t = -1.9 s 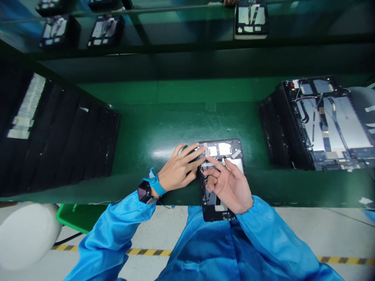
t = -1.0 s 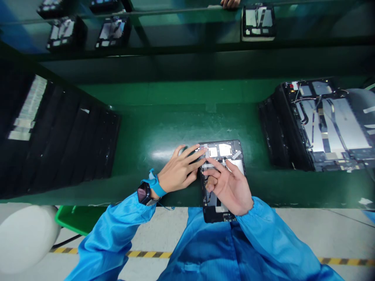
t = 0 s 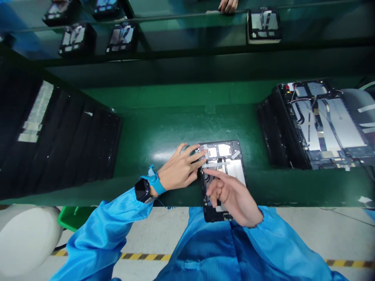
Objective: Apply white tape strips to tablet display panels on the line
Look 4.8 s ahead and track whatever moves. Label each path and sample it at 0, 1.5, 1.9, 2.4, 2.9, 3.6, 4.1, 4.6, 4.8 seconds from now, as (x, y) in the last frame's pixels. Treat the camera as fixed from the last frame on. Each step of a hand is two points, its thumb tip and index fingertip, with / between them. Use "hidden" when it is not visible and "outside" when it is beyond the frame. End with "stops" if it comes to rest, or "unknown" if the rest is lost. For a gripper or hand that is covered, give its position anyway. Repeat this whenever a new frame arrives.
left hand: (196, 169)/(207, 162) (191, 167)/(212, 160) (191, 167)/(210, 160) (190, 169)/(208, 161) (188, 167)/(210, 160) stops
right hand: (219, 173)/(207, 170) (209, 162)/(205, 163) (209, 161)/(208, 165) (210, 158)/(206, 160) (211, 156)/(207, 153) (208, 153)/(209, 155) (209, 155)/(209, 156) (209, 155)/(210, 158) (211, 156)/(211, 159)

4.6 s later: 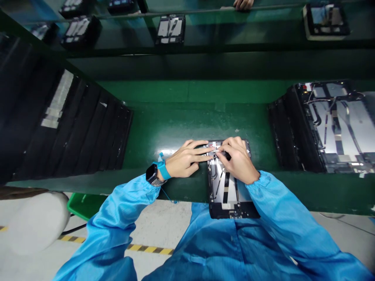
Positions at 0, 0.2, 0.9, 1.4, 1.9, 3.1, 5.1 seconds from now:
tablet display panel: (231, 178) (231, 178) (231, 178) (231, 178) (231, 178) (231, 178) (161, 143)
left hand: (195, 162)/(218, 159) (195, 162)/(217, 160) (196, 162)/(217, 159) (196, 161)/(216, 159) (196, 162)/(216, 160) (199, 162)/(217, 155) (142, 151)/(135, 145)
right hand: (218, 152)/(218, 155) (220, 153)/(219, 157) (217, 154)/(215, 158) (217, 156)/(213, 159) (216, 154)/(214, 156) (228, 168)/(218, 160) (175, 179)/(177, 150)

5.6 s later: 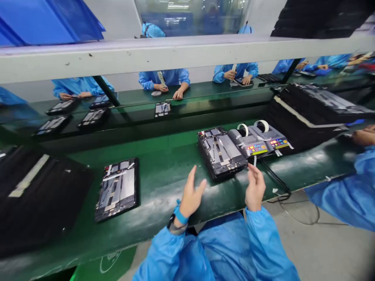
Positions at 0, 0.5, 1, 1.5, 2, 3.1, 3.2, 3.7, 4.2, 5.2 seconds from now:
tablet display panel: (221, 150) (209, 159) (183, 186) stops
stack of tablet display panels: (220, 156) (220, 156) (220, 156) (220, 154) (219, 154) (217, 147) stops
white tape strip: hidden hidden hidden hidden hidden (278, 152) (277, 152) (283, 156) (255, 164) (190, 182)
left hand: (202, 181)/(195, 167) (192, 184)/(184, 169) (175, 217)/(164, 199) (224, 175)/(209, 155) (221, 173)/(203, 158) (182, 186)/(180, 179) (177, 187)/(176, 180) (157, 191)/(157, 185) (166, 195)/(167, 190) (173, 190)/(167, 180)
right hand: (249, 171)/(249, 166) (224, 188)/(231, 170) (212, 207)/(215, 192) (241, 170)/(245, 163) (241, 169)/(240, 161) (276, 149)/(277, 155) (275, 149)/(276, 156) (283, 150)/(287, 158) (189, 194)/(196, 201) (184, 188)/(187, 182)

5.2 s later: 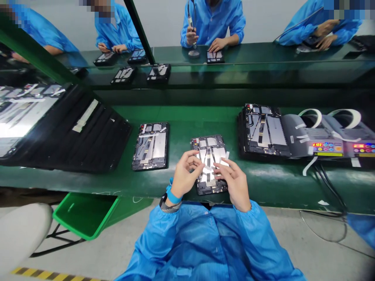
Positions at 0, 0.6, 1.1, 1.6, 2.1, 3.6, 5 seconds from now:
tablet display panel: (211, 164) (211, 164) (212, 161) (207, 174) stops
white tape strip: (224, 162) (231, 149) (225, 151) (238, 174) (251, 164) (226, 145) (218, 132)
white tape strip: (208, 170) (227, 165) (230, 165) (233, 191) (243, 178) (210, 149) (216, 153)
left hand: (206, 165)/(200, 154) (205, 149)/(206, 147) (202, 143)/(201, 138) (200, 176)/(193, 159) (222, 156)/(222, 158) (206, 160)/(213, 153) (209, 158)/(216, 156)
right hand: (218, 167)/(219, 160) (228, 157)/(228, 158) (226, 155)/(227, 160) (245, 182)/(236, 180) (254, 175)/(248, 171) (219, 159)/(224, 140) (219, 153)/(215, 138)

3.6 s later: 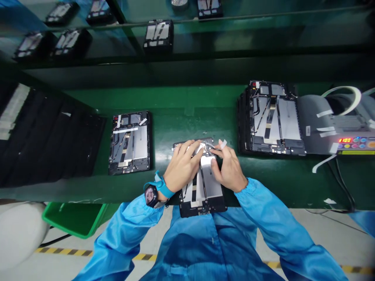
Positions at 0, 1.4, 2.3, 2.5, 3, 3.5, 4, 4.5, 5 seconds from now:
white tape strip: (223, 144) (213, 125) (206, 126) (206, 126) (206, 127) (205, 127) (206, 124) (222, 123) hidden
white tape strip: (203, 148) (210, 152) stops
left hand: (198, 160)/(206, 151) (202, 157)/(210, 153) (205, 154)/(210, 154) (205, 155)/(210, 154) (206, 154)/(209, 154) (206, 154)/(209, 155) (206, 155)/(210, 154) (205, 155)/(209, 154) (202, 155)/(210, 154)
right hand: (214, 159)/(219, 139) (213, 152)/(208, 133) (213, 151)/(203, 133) (213, 150)/(203, 133) (213, 150)/(204, 134) (214, 151)/(204, 134) (214, 149)/(206, 129) (216, 145)/(218, 128) (214, 167)/(207, 156)

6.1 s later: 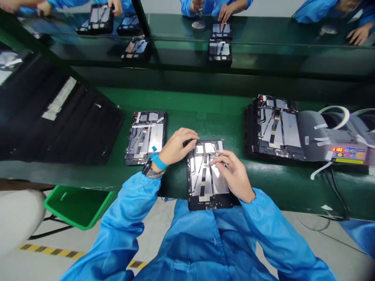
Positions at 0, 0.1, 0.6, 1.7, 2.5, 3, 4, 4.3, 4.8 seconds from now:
white tape strip: (220, 145) (216, 145) (186, 138) (185, 139) (184, 137) (189, 140) (192, 138) (195, 135) (195, 134)
left hand: (196, 143)/(201, 141) (188, 145)/(192, 145) (190, 157)/(191, 157) (189, 158)/(186, 156) (190, 157)/(186, 156) (188, 158)/(191, 148) stops
right hand: (217, 164)/(216, 154) (212, 165)/(211, 153) (195, 153)/(185, 142) (195, 152)/(186, 146) (194, 152)/(185, 143) (195, 153)/(191, 148) (197, 153)/(189, 142) (197, 154)/(192, 141) (197, 153)/(192, 141)

